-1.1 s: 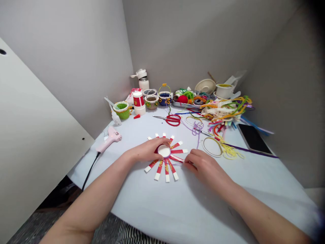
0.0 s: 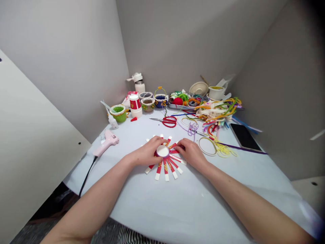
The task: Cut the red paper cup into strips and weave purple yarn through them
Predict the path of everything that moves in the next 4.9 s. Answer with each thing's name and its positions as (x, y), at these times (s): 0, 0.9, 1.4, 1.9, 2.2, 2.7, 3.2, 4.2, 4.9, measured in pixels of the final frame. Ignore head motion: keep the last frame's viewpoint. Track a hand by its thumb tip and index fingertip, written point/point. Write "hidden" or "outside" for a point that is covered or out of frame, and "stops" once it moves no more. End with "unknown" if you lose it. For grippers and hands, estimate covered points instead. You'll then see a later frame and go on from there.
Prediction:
left hand: (161, 158)/(169, 143) (162, 156)/(164, 137) (162, 159)/(165, 139) (163, 161)/(167, 140) (166, 164)/(171, 145) (170, 161)/(172, 140) (165, 159)/(172, 144) (162, 160)/(170, 149) (162, 161)/(172, 149)
right hand: (176, 147)/(177, 149) (184, 154)/(182, 157) (184, 179)/(185, 187) (188, 161)/(189, 166) (183, 150)/(185, 154) (182, 149)/(183, 152) (184, 153)/(183, 155) (191, 175)/(194, 181) (179, 147)/(182, 152)

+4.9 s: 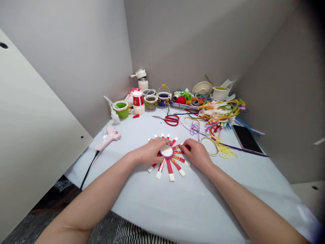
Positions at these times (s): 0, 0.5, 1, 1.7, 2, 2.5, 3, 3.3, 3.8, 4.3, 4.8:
left hand: (164, 158)/(174, 147) (170, 157)/(173, 140) (163, 155)/(171, 145) (161, 156)/(170, 146) (162, 157)/(172, 148) (164, 158)/(175, 147) (171, 159)/(173, 142) (169, 159)/(174, 143) (168, 160)/(176, 149) (162, 157)/(170, 146) (162, 157)/(170, 146)
right hand: (180, 145)/(183, 150) (183, 147)/(184, 150) (187, 157)/(182, 159) (192, 171)/(193, 179) (186, 155)/(187, 159) (183, 148)/(185, 152) (185, 148)/(186, 152) (187, 150)/(187, 154) (186, 152)/(187, 156) (187, 156)/(183, 159) (192, 173)/(190, 182)

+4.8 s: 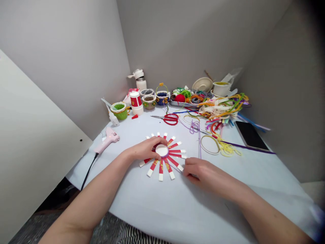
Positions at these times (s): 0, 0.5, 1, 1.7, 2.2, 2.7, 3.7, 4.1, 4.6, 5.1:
left hand: (160, 157)/(168, 146) (162, 161)/(170, 150) (162, 162)/(172, 152) (168, 159)/(167, 146) (163, 162)/(167, 153) (159, 161)/(171, 154) stops
right hand: (191, 173)/(189, 183) (183, 154)/(185, 158) (181, 149)/(184, 153) (182, 149)/(183, 153) (184, 152)/(183, 154) (189, 173)/(188, 181) (189, 190)/(191, 199) (192, 191)/(193, 200) (194, 194)/(197, 204) (188, 165)/(192, 171)

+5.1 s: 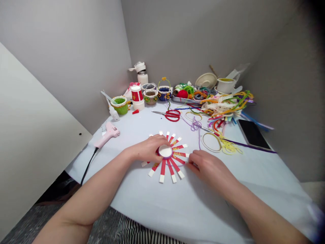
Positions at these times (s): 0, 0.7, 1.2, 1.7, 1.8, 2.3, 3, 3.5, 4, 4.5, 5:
left hand: (161, 157)/(172, 150) (164, 159)/(171, 150) (170, 160)/(176, 149) (164, 156)/(173, 149) (164, 156)/(173, 149) (165, 157)/(173, 149) (165, 158)/(175, 145) (167, 158)/(175, 145) (162, 155)/(174, 149) stops
right hand: (189, 162)/(193, 168) (183, 144)/(185, 149) (185, 147)/(183, 149) unknown

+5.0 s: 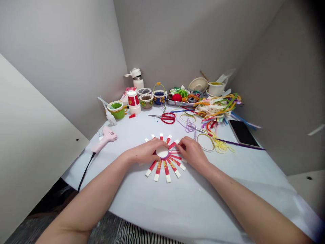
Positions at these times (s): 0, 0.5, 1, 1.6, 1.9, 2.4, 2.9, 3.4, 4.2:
left hand: (159, 158)/(170, 150) (164, 157)/(168, 143) (159, 155)/(169, 145) (158, 155)/(167, 145) (158, 155)/(167, 145) (159, 159)/(170, 151) (162, 158)/(171, 145) (163, 155)/(171, 144) (159, 155)/(169, 146)
right hand: (179, 145)/(181, 149) (178, 146)/(180, 150) (184, 152)/(179, 154) (184, 179)/(184, 187) (186, 166)/(187, 172) (180, 146)/(183, 150) (181, 147)/(184, 151) (185, 147)/(183, 150) (187, 176)/(186, 185)

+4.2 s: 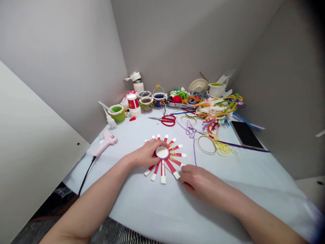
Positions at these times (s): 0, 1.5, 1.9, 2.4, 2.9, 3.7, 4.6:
left hand: (159, 158)/(169, 149) (163, 158)/(168, 146) (160, 158)/(168, 147) (161, 159)/(168, 148) (163, 164)/(172, 155) stops
right hand: (188, 180)/(187, 190) (186, 152)/(183, 154) (185, 174)/(184, 182) (190, 164)/(191, 171) (181, 151)/(185, 156) (186, 154)/(184, 157) (188, 162)/(191, 167)

